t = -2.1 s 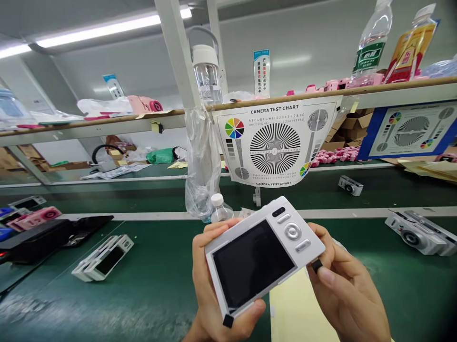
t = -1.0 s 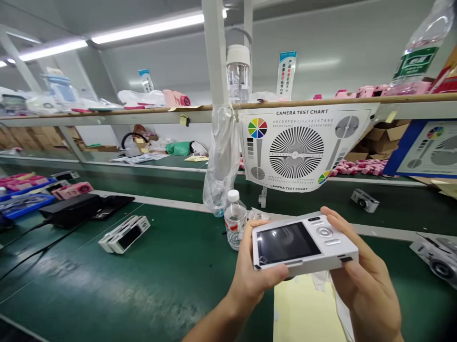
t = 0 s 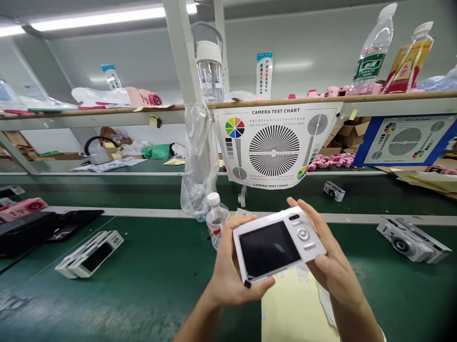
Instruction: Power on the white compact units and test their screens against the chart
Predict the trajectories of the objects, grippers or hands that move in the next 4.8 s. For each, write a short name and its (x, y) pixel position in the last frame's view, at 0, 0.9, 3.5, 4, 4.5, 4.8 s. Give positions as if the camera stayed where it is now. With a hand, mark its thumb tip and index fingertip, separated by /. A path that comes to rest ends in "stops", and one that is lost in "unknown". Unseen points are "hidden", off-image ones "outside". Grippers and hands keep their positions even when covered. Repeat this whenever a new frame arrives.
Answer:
white compact digital camera: (278, 245) (293, 272) (314, 290) (294, 284) (303, 267) (303, 263)
left hand: (276, 286)/(256, 226) outside/(259, 222) (244, 262)/(252, 276) (274, 270)/(272, 228) outside/(288, 243) outside/(274, 234)
right hand: (315, 245)/(296, 203) (365, 244)/(304, 236) unknown

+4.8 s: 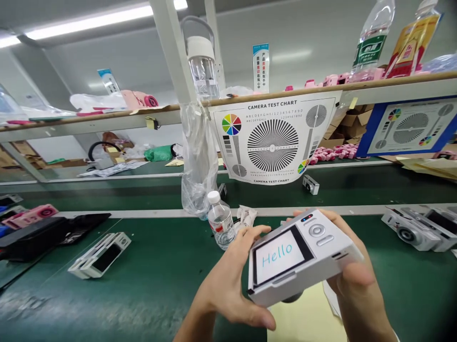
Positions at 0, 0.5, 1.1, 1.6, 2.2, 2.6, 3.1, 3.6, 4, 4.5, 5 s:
white compact digital camera: (301, 257) (289, 258) (271, 244) (273, 254) (275, 256) (276, 258) (276, 258) (276, 258) (276, 258) (277, 256) (278, 253)
left hand: outside/(273, 229) outside/(256, 259) (253, 277)/(246, 219) (245, 287)/(245, 225) (264, 292)/(246, 221) (264, 300)/(244, 226) (263, 300)/(245, 227) (262, 298)/(246, 226) (262, 295)/(246, 226) (262, 287)/(250, 228) (265, 282)/(252, 225)
right hand: (367, 284)/(307, 214) (347, 254)/(294, 207) (303, 239)/(293, 199) (299, 255)/(289, 215) (302, 253)/(291, 215) (305, 253)/(293, 216) (304, 253)/(293, 217) (304, 253)/(293, 217) (304, 254)/(293, 218) (307, 253)/(294, 218) (301, 236)/(295, 213)

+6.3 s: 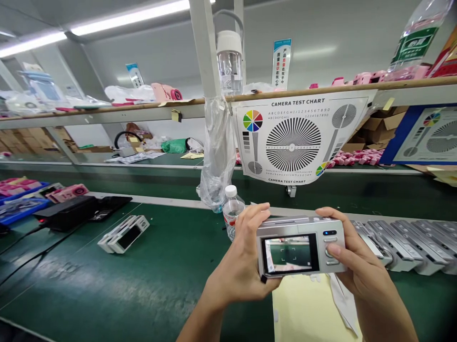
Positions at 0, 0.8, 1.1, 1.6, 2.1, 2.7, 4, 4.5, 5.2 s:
white compact digital camera: (301, 247) (288, 225) stops
left hand: (286, 272)/(277, 215) (280, 234)/(275, 209) stops
right hand: (322, 237)/(314, 214) (297, 217)/(294, 213) (293, 223)/(295, 216) (295, 222)/(297, 216) (294, 223)/(296, 216) (293, 223)/(296, 217) stops

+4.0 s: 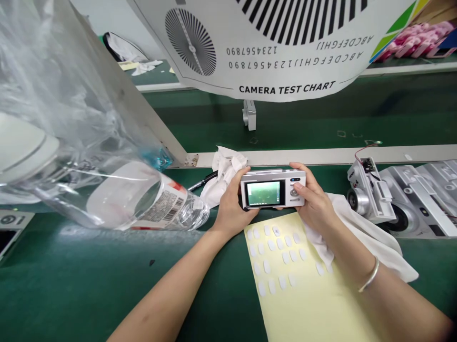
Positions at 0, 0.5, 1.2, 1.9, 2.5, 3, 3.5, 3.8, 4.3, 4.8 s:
white compact digital camera: (273, 188) (275, 189) (274, 189) (275, 190) (281, 191) (279, 182) (276, 180) (286, 180) (297, 181) (292, 187)
left hand: (260, 204)/(249, 168) (259, 204)/(250, 168) (260, 204)/(250, 168) (268, 208)/(251, 168) (264, 206)/(266, 177) (289, 160)/(280, 155) (254, 148)/(250, 147) (257, 164)/(255, 162) (270, 188)/(266, 188) (257, 178)/(253, 197)
right hand: (291, 182)/(290, 165) (291, 183)/(290, 171) (291, 183)/(291, 171) (295, 179)/(292, 163) (303, 168)/(288, 169) (294, 164)/(286, 161) (302, 164)/(292, 161) (324, 162)/(304, 162) (339, 167)/(315, 163) (335, 172)/(312, 166)

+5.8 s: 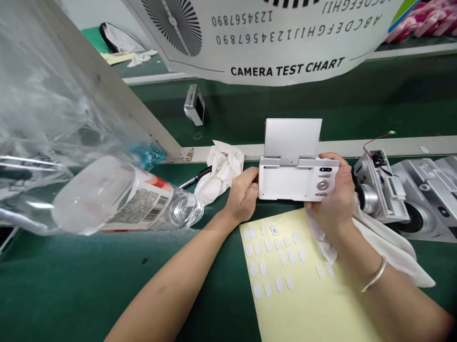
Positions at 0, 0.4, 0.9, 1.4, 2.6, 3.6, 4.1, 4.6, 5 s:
white compact digital camera: (297, 178) (296, 178) (296, 178) (292, 178) outside (284, 180) (267, 184) (280, 175) (286, 182)
left hand: (260, 179)/(261, 188) (255, 184)/(257, 190) (254, 183)/(256, 189) (252, 183)/(258, 187) (254, 164)/(259, 166) (236, 154)/(251, 152) (219, 148)/(238, 141) (270, 192)/(259, 150) (258, 200)/(247, 142)
right hand: (344, 161)/(320, 158) (339, 163)/(319, 157) (332, 166)/(319, 157) (306, 178)/(316, 158) (356, 142)/(309, 141) (292, 155)/(281, 155) (293, 160)/(278, 162) (308, 154)/(294, 155) (358, 147)/(319, 134)

